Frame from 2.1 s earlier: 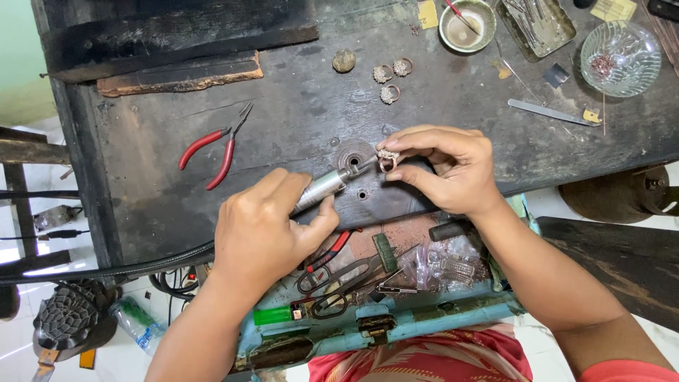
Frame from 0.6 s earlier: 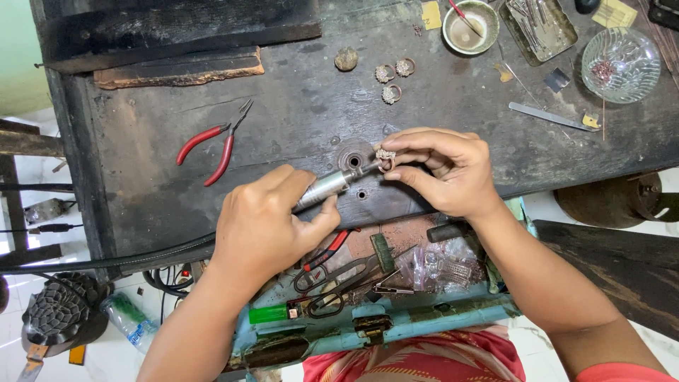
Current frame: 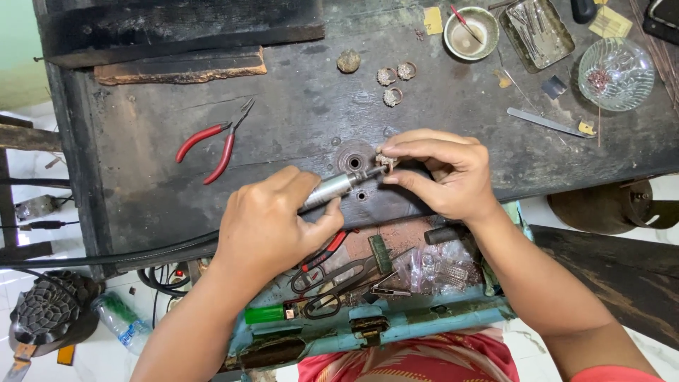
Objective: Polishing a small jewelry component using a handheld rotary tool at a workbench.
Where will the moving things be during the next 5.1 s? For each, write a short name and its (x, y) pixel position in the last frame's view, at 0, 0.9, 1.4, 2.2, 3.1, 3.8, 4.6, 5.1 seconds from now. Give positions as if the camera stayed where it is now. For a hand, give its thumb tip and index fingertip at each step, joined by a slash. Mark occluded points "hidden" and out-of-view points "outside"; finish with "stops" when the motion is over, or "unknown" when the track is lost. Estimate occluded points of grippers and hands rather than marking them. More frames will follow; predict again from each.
copper ring with jeweled cluster: (386, 162) (400, 136) (395, 150) stops
left hand: (337, 203)/(320, 190) (332, 189)/(314, 179) (345, 191)/(326, 176) (342, 192)/(323, 180) (338, 191)/(320, 181) (345, 196)/(324, 184) (345, 192)/(325, 182) (340, 190)/(321, 181)
right hand: (382, 176)/(388, 152) (402, 142)/(399, 121) (392, 158)/(402, 152) (395, 157)/(410, 160) stops

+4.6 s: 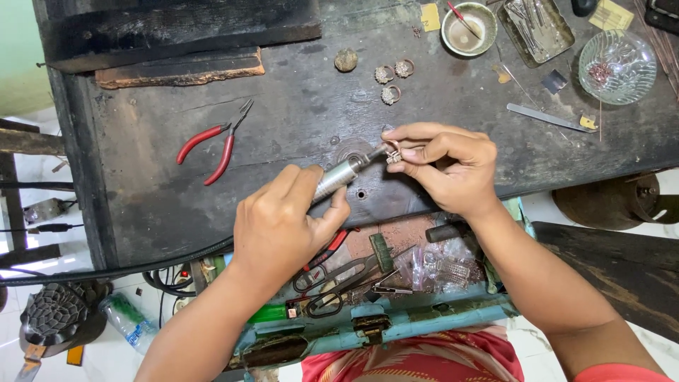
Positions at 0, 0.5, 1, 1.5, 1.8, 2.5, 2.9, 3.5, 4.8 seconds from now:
right hand: (388, 160)/(402, 161) (392, 157)/(406, 157) (389, 160)/(398, 160) (392, 160)/(401, 163) (395, 158)/(403, 157) (386, 160)/(393, 131) (385, 169)/(394, 144) (390, 163)/(396, 135) (387, 167)/(391, 150)

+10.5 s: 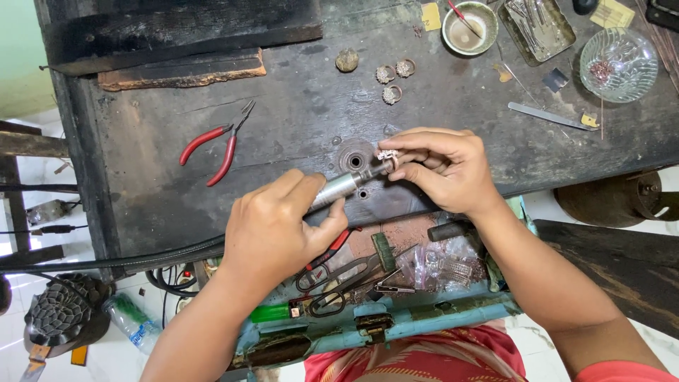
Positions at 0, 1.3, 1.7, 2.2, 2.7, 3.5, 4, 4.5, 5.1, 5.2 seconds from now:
silver rotary tool handpiece: (333, 190) (332, 190) (333, 193) (327, 190) (335, 192) (332, 190) (332, 190) (329, 189) (329, 187) (319, 181)
copper ring with jeweled cluster: (388, 159) (389, 162) (390, 161) (392, 160) (388, 165) (390, 161) (390, 161) (393, 162) (394, 160) (402, 157)
left hand: (342, 203)/(324, 188) (339, 202)/(321, 187) (339, 206)/(324, 191) (333, 204)/(316, 190) (342, 204)/(325, 191) (337, 204)/(322, 191) (336, 204)/(321, 193) (335, 204)/(320, 191) (337, 201)/(322, 188) (327, 193)/(311, 182)
right hand: (390, 170)/(388, 144) (390, 172)/(389, 144) (390, 172)/(389, 145) (389, 171)/(389, 144) (386, 174)/(385, 151) (390, 174)/(389, 145) (390, 176)/(390, 147) (385, 179)/(391, 149) (387, 174)/(395, 147) (392, 165)/(402, 141)

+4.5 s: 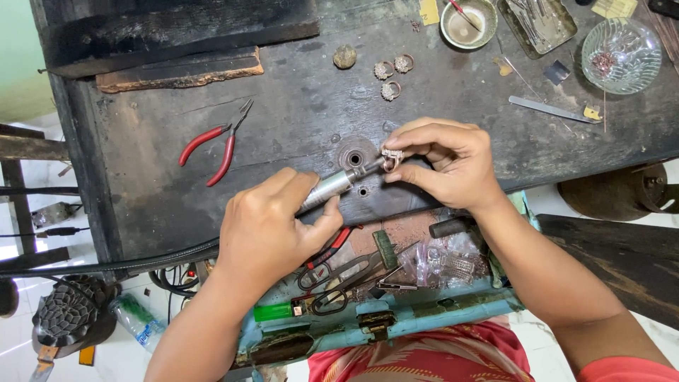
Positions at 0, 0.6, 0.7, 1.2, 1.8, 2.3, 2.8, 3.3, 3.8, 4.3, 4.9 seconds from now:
silver rotary tool handpiece: (328, 188) (328, 185) (318, 180) (315, 158) (321, 164) (332, 178) (336, 184) (332, 184) stops
copper ring with jeweled cluster: (392, 159) (393, 157) (401, 154) (404, 147) (407, 145) (398, 143) (388, 156) (387, 159) (391, 157) (383, 166) (382, 167)
left hand: (334, 202)/(319, 189) (336, 200)/(321, 187) (326, 192)/(310, 181) (321, 169)/(304, 163) (329, 176)/(312, 168) (336, 192)/(320, 176) (340, 198)/(324, 182) (335, 199)/(318, 181) (333, 199)/(314, 192) stops
right hand: (384, 176)/(389, 146) (386, 172)/(393, 144) (391, 162)/(401, 138) (405, 151)/(413, 131) (397, 155)/(408, 126) (391, 145)/(399, 128) (380, 157)/(385, 150) (380, 159)/(383, 152) (384, 158)/(395, 152) (380, 165)/(386, 163) (380, 162)/(386, 162)

